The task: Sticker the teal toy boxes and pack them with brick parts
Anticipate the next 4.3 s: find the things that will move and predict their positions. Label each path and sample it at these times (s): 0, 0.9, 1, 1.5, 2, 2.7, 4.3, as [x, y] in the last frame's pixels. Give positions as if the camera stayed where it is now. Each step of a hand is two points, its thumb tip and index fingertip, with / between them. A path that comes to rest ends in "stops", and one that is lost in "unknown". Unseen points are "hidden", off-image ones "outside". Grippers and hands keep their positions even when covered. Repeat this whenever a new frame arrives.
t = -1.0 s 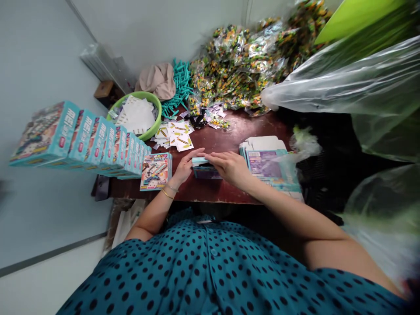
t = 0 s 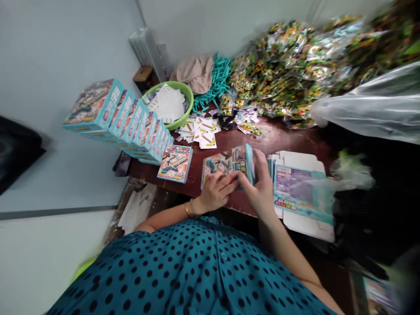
teal toy box: [228, 166] [172, 161] stops
teal toy box: [300, 190] [300, 190] [312, 188] [322, 193] [279, 184] [237, 169] [227, 206]
left hand: [231, 192]/[240, 179] [242, 195]/[244, 190] [253, 197]/[253, 193] [250, 182]/[251, 182] [249, 171]/[244, 166] [211, 168]/[208, 168] unknown
right hand: [241, 173]/[258, 150] [269, 204]/[272, 191] [272, 208]/[274, 193] [253, 201]/[263, 185] [262, 198]/[264, 188] [273, 175]/[285, 164] [223, 183]/[219, 180]

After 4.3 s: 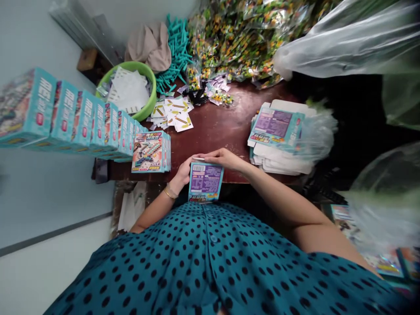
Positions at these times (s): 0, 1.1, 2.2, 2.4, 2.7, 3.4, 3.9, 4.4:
teal toy box: [205, 182] [210, 146] [201, 143] [196, 138] [180, 142] [184, 140] [184, 138] [178, 146]
clear bag of small bricks: hidden hidden hidden hidden [213, 109] [208, 120] stops
right hand: [203, 161]/[199, 159] [217, 148]/[219, 126] [339, 91]/[357, 80] [280, 81]/[283, 83] [217, 118]/[218, 111] [218, 111]/[216, 108] [214, 106]/[207, 108] [207, 135]/[202, 132]

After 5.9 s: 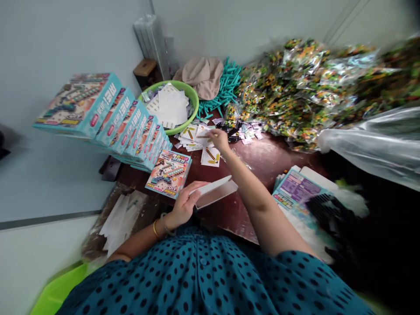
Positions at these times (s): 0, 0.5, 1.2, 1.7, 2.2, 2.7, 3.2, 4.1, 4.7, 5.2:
teal toy box: [215, 192] [222, 178] [230, 180] [231, 180] [232, 178] [231, 181] [237, 179] [237, 181] [239, 184] [247, 200]
clear bag of small bricks: [239, 160] [239, 160] [239, 160] [237, 157] [216, 138] [211, 170] [214, 166] [243, 194] hidden hidden
black brick plate: hidden hidden [318, 198] [220, 169] [215, 168] [205, 171] [209, 169] [243, 204] hidden hidden
teal plastic tool: hidden hidden hidden hidden hidden hidden [216, 165] [246, 201] hidden hidden
left hand: [202, 189]/[212, 185] [203, 177]/[210, 167] [246, 190]/[245, 190] [227, 172]/[226, 170] [214, 166]/[214, 168] [216, 169]/[214, 172] [220, 171]/[222, 173] [243, 191]/[247, 178] [252, 201]/[257, 189] [233, 183]/[233, 170]
right hand: [209, 132]/[209, 135] [247, 179]/[253, 163] [326, 203]/[333, 201] [234, 151]/[231, 153] [223, 141]/[223, 128] [212, 111]/[207, 111] [222, 190]/[215, 183] [254, 208]/[254, 188] [254, 180]/[258, 166] [264, 192]/[254, 188]

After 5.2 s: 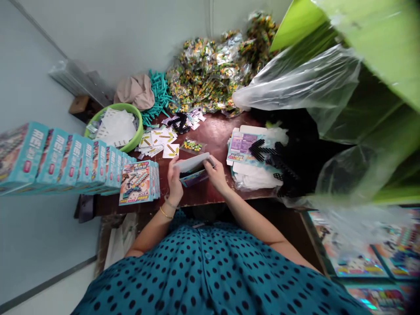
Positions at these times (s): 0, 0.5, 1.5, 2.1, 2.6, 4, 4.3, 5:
teal toy box: [193, 170] [196, 169] [198, 164] [133, 183] stops
teal toy box: [247, 145] [247, 145] [247, 145] [247, 145] [205, 154] [197, 204] [198, 202] [198, 192]
left hand: [178, 163]/[180, 153] [186, 166]/[189, 161] [194, 178]/[188, 166] [147, 187]/[142, 177] [198, 165]/[204, 163] [179, 181]/[185, 179] unknown
right hand: [204, 157]/[201, 159] [206, 159]/[198, 155] [200, 164]/[198, 146] [155, 170]/[156, 157] [216, 170]/[208, 163] [187, 175]/[183, 175] [188, 179]/[185, 177] [198, 177]/[198, 158]

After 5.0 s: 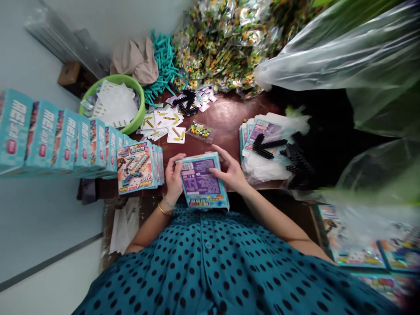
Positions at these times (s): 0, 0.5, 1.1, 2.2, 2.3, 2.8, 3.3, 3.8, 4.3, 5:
teal toy box: [203, 182] [190, 165] [191, 155] [172, 186] [173, 186] [171, 181] [176, 182] [181, 175] [177, 175] [187, 161]
clear bag of small bricks: [201, 131] [201, 131] [201, 131] [201, 131] [201, 131] [201, 131] [201, 131] [201, 131] [201, 131] [189, 165]
white sticker card with yellow print: hidden hidden [181, 129] [174, 132] [174, 135] [173, 135] [189, 135] [207, 115] [193, 149] hidden
white sticker card with yellow print: hidden hidden hidden hidden hidden hidden hidden [199, 137] [173, 138] [173, 138]
left hand: [178, 162]/[180, 159] [215, 185]/[209, 164] [198, 156]/[201, 147] [160, 185]/[168, 181] [161, 185]/[170, 181] [159, 181]/[169, 178] [163, 182]/[171, 178] [166, 171]/[171, 168] [160, 168]/[168, 167] [193, 152]/[194, 147]
right hand: [209, 169]/[209, 148] [205, 116]/[201, 115] [226, 146]/[222, 143] [177, 139]/[177, 128] [178, 136]/[178, 128] [176, 135]/[184, 136] [200, 140]/[194, 136] [204, 129]/[205, 136] [201, 143]/[195, 138] [206, 153]/[198, 142]

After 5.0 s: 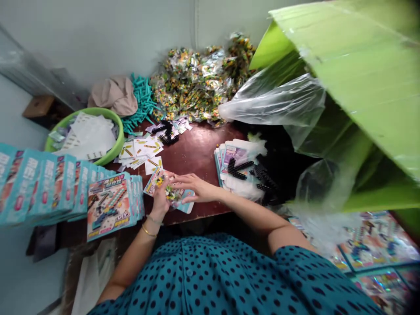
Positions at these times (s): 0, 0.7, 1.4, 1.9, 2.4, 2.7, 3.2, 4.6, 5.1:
teal toy box: [169, 191] [176, 180] [175, 188] [173, 187] [173, 186] [173, 186] [168, 190] [167, 184] [176, 179]
clear bag of small bricks: [173, 190] [190, 176] [181, 187] [174, 190] [174, 189] [174, 187] [182, 184] [180, 184] [173, 185]
black brick plate: hidden hidden [179, 179] [174, 185] [172, 182] [171, 181] [182, 179] [184, 176] [186, 178]
teal plastic tool: hidden hidden hidden hidden hidden [160, 134] [178, 189] [182, 183] hidden
left hand: [175, 179]/[176, 173] [191, 179]/[189, 174] [177, 179]/[174, 176] [167, 184]/[165, 181] unknown
right hand: [187, 179]/[180, 169] [245, 137]/[252, 130] [186, 169]/[189, 170] [163, 136]/[167, 131] [149, 119]/[150, 120] [168, 139]/[169, 145] [190, 189]/[189, 175] [181, 181]/[177, 179] [187, 187]/[185, 180]

